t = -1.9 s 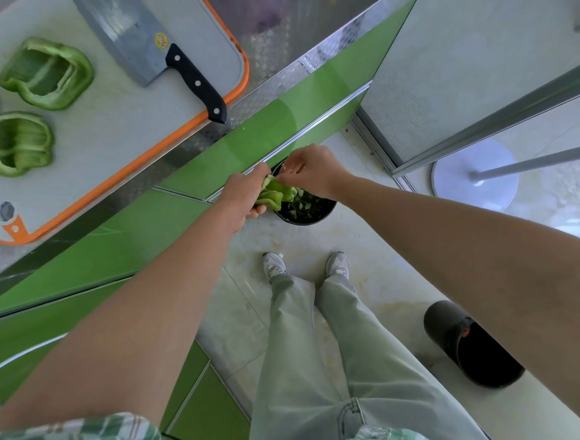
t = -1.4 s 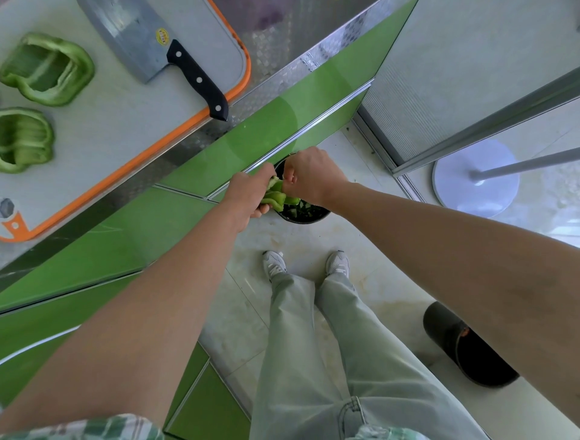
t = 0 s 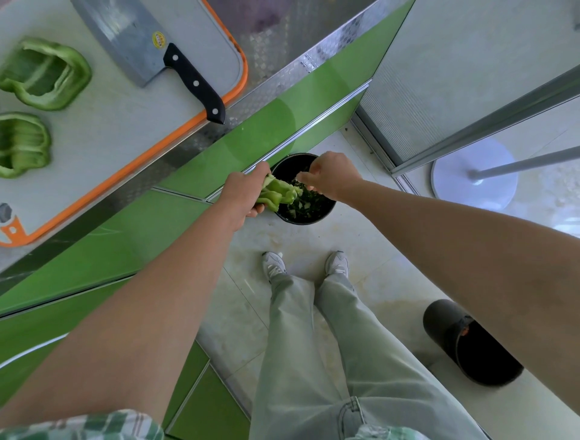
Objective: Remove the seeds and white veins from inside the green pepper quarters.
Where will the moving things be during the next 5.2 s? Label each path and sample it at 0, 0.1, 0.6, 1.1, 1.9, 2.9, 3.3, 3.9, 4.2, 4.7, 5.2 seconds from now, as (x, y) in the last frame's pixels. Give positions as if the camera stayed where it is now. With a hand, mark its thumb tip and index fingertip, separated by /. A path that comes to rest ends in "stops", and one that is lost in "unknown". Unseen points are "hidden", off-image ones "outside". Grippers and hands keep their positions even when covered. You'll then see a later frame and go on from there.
green pepper quarter: (278, 192) (279, 193) (291, 182) (290, 184) (285, 192) (274, 190) (281, 189) (279, 185) (278, 186) (287, 192) (282, 199)
left hand: (268, 172)/(263, 188) (268, 173)/(265, 188) (281, 167)/(289, 188) (281, 179)/(294, 187) (276, 179)/(296, 189) (262, 177)/(279, 197) (271, 172)/(284, 192) (272, 174)/(283, 185) (270, 175)/(282, 186) (276, 177)/(291, 191) (274, 180)/(292, 197)
right hand: (301, 174)/(312, 185) (300, 172)/(303, 174) (298, 182)/(298, 187) (293, 175)/(296, 176) (289, 177)/(281, 171) (299, 166)/(308, 169) (279, 181)/(275, 173) (303, 151)/(306, 170) (297, 161)/(290, 160) (287, 168)/(291, 167) (284, 183)/(281, 173)

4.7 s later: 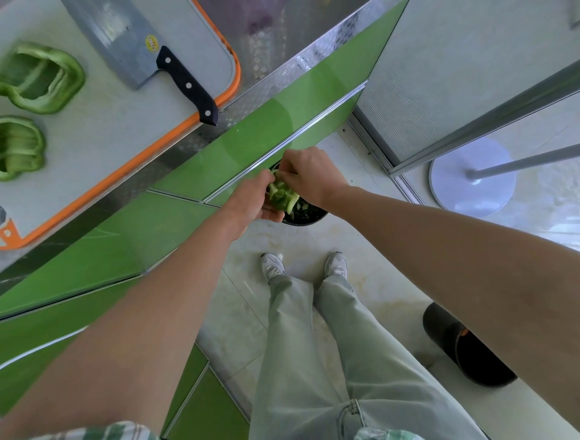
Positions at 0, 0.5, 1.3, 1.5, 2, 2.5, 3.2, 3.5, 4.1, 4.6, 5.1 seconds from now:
green pepper quarter: (282, 193) (278, 199) (273, 197) (273, 197) (278, 202) (271, 190) (266, 185) (269, 185) (285, 168) (274, 170) (264, 171)
left hand: (271, 177)/(286, 192) (269, 181)/(287, 198) (268, 176)/(274, 198) (271, 173)/(277, 194) (276, 178)/(277, 199) (264, 183)/(272, 181) (256, 190)/(266, 169) (257, 190)/(274, 173) (287, 185)/(287, 170) (281, 185)/(272, 168) (269, 186)/(262, 170)
right hand: (282, 169)/(286, 168) (279, 184)/(276, 173) (303, 168)/(296, 174) (277, 180)/(277, 176) (292, 179)/(292, 182) (308, 166)/(295, 168) (300, 162)/(292, 172) (275, 181)/(273, 165) (283, 164)/(289, 167) (290, 175)/(282, 163) (308, 167)/(294, 164)

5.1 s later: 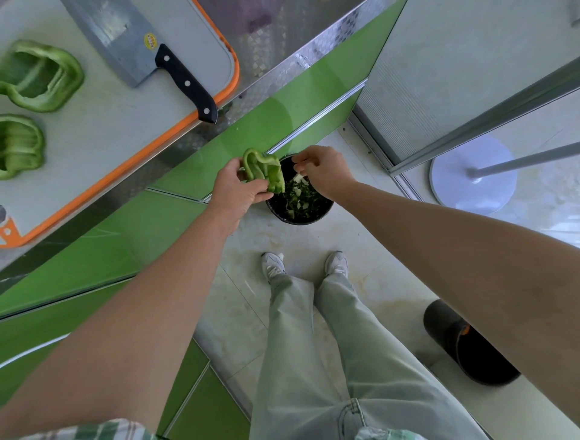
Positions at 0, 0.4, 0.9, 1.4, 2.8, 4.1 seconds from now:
green pepper quarter: (264, 170) (291, 163) (312, 157) (310, 170) (274, 172) (288, 162)
left hand: (268, 185)/(261, 168) (280, 181)/(286, 165) (290, 178)/(278, 168) (305, 188)/(302, 168) (270, 178)/(271, 180) (270, 173)/(277, 159)
right hand: (308, 166)/(293, 163) (290, 154)/(296, 156) (316, 151)/(318, 154) (317, 166)/(316, 184) (318, 178)/(307, 167) (287, 156)/(284, 138)

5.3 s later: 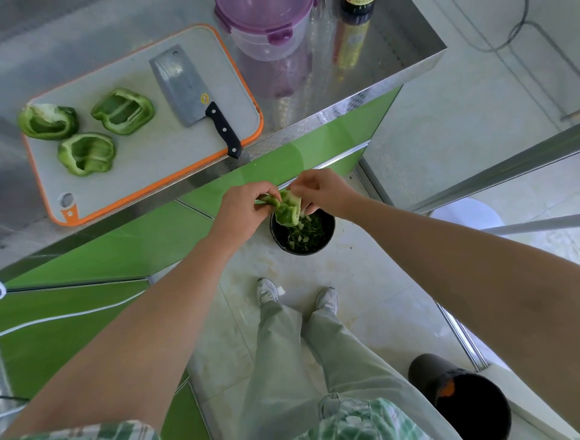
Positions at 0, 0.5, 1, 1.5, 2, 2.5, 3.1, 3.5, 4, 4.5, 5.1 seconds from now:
green pepper quarter: (285, 207) (252, 190) (143, 101) (148, 85) (153, 85) (158, 85) (158, 85) (158, 85) hidden hidden hidden
green pepper quarter: (48, 121) (48, 121) (48, 121) (67, 126) (60, 85) (182, 132) (299, 208) (293, 222) (291, 230) (287, 221) (281, 217)
left hand: (271, 210)/(279, 204) (241, 197)/(245, 187) (79, 142)/(90, 137) (50, 125)/(40, 107) (50, 89)/(43, 57) (169, 128)/(169, 103) (296, 185)/(292, 188) (287, 202)/(288, 209) (289, 214)/(285, 211) (282, 207)/(280, 203) (278, 205)/(274, 194)
right hand: (291, 189)/(292, 194) (252, 173)/(266, 175) (157, 89)/(172, 91) (150, 63)/(164, 65) (56, 74)/(55, 45) (183, 138)/(184, 116) (298, 203)/(303, 192) (297, 215)/(296, 205) (297, 214)/(297, 218) (305, 205)/(299, 210) (303, 204)/(301, 208)

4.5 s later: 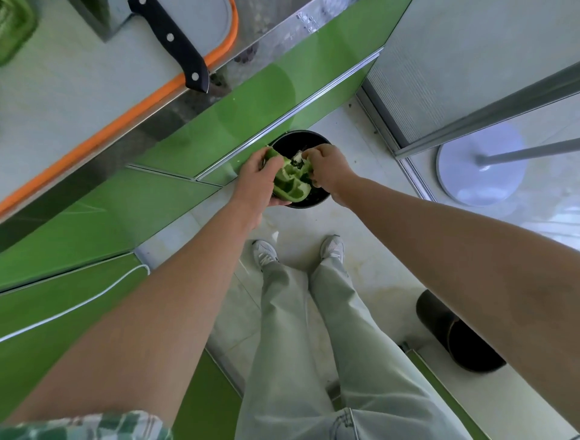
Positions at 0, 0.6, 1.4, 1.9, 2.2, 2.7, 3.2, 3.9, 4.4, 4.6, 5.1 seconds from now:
green pepper quarter: (289, 177) (281, 173) (278, 175) (281, 178) (277, 179) (284, 189) (278, 190) (284, 181) (283, 169) (285, 168) (288, 177)
left hand: (281, 160)/(276, 153) (275, 158)/(267, 142) (273, 156)/(274, 150) (269, 160)/(281, 166) (266, 160)/(278, 173) (276, 159)/(289, 177) (268, 163)/(278, 181) (292, 184)/(291, 175) (283, 187)/(275, 152) (283, 187)/(274, 151) (280, 156)/(283, 160)
right hand: (312, 152)/(303, 159) (308, 151)/(304, 156) (318, 161)/(306, 165) (294, 163)/(294, 169) (304, 162)/(298, 158) (293, 185)/(296, 179) (285, 187)/(278, 172) (305, 188)/(299, 171) (278, 167)/(288, 182) (284, 173)/(289, 178) (287, 167)/(293, 179)

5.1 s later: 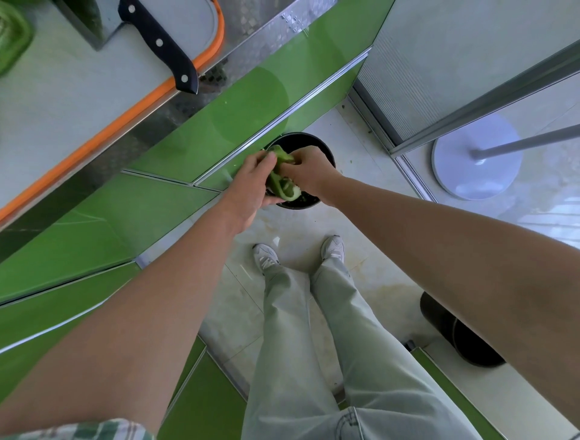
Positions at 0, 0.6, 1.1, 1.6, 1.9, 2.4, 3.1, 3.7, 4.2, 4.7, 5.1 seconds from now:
green pepper quarter: (282, 175) (284, 166) (271, 170) (271, 167) (273, 167) (278, 165) (272, 165) (268, 167) stops
left hand: (273, 154)/(277, 160) (273, 153)/(282, 159) (254, 155)/(262, 158) (259, 153)/(266, 154) (264, 152)/(268, 153) (262, 149)/(271, 152) (268, 152)/(268, 146) (259, 155)/(258, 146) (257, 154)/(261, 146) (253, 154)/(256, 147) (253, 156)/(258, 153)
right hand: (280, 165)/(287, 177) (277, 153)/(296, 162) (301, 154)/(304, 169) (275, 168)/(275, 164) (280, 167)/(292, 172) (288, 157)/(298, 167) (285, 165)/(295, 169) (300, 161)/(306, 163) (288, 161)/(290, 170) (299, 151)/(301, 162) (262, 163)/(269, 161)

